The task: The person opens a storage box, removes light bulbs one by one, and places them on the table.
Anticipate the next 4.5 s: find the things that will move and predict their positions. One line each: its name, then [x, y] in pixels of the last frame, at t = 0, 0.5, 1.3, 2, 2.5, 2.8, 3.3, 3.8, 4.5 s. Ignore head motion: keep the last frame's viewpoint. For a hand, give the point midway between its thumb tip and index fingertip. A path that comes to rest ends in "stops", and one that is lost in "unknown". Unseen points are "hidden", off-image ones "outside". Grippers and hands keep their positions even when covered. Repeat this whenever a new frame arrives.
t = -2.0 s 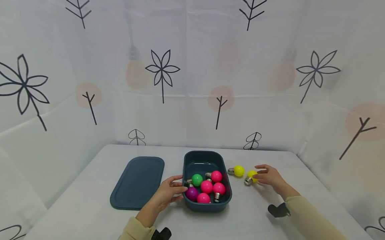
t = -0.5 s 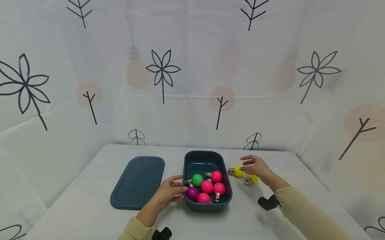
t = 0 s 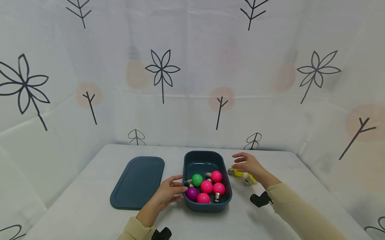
green light bulb: [196, 180] [196, 180] [196, 180] [196, 180] [196, 180] [196, 180] [196, 179] [195, 175] [201, 172]
right hand: [238, 162] [231, 160] [220, 159] [207, 163] [202, 167] [200, 175] [200, 178] [201, 174] [208, 170]

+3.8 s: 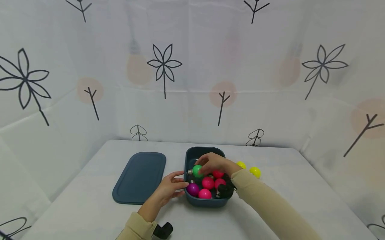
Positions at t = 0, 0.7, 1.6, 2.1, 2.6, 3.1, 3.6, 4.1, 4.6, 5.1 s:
green light bulb: [197, 171] [203, 168] [225, 168] [235, 170] [241, 172] [242, 176] [243, 179] [242, 179] stops
right hand: [202, 170] [209, 167] [232, 167] [241, 168] [248, 172] [249, 176] [250, 178] [249, 178] [251, 175] [249, 171]

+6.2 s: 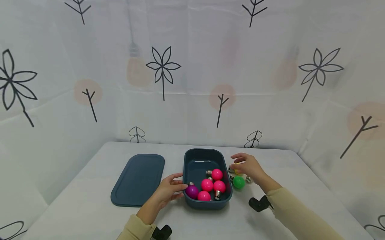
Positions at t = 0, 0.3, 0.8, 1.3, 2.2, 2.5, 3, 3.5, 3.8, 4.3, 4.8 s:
pink light bulb: [216, 174] [216, 174] [216, 174] [216, 174] [205, 170] [203, 169] [200, 169] [198, 166] [196, 166] [201, 167] [214, 169]
right hand: [236, 163] [232, 161] [225, 160] [216, 160] [210, 164] [209, 167] [206, 167] [203, 164] [202, 164] [208, 166] [220, 168]

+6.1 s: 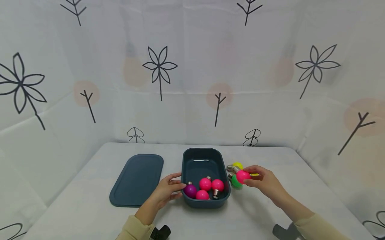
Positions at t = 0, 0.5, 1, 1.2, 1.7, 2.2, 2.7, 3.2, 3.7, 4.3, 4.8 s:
pink light bulb: [242, 176] [251, 179] [251, 184] stops
right hand: [249, 177] [259, 180] [260, 184] [258, 185] [260, 182] [262, 177] [257, 171] [249, 169] [239, 167] [232, 165] [224, 163]

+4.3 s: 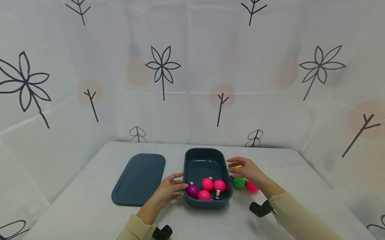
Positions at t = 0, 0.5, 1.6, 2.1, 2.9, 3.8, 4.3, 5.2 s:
purple light bulb: [192, 190] [192, 190] [192, 190] [192, 190] [192, 189] [191, 189] [194, 185] [208, 176]
right hand: [234, 165] [226, 163] [209, 163] [200, 171] [196, 187] [196, 189] [198, 186] [213, 176]

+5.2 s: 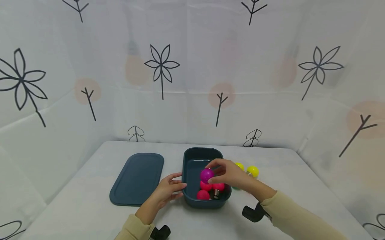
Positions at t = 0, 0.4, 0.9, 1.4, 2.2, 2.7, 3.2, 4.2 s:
purple light bulb: [207, 175] [220, 174] [233, 171] [245, 171] [257, 172] [261, 176] [261, 179] [263, 184]
right hand: [213, 176] [225, 174] [240, 171] [251, 170] [262, 171] [267, 174] [267, 178] [268, 172]

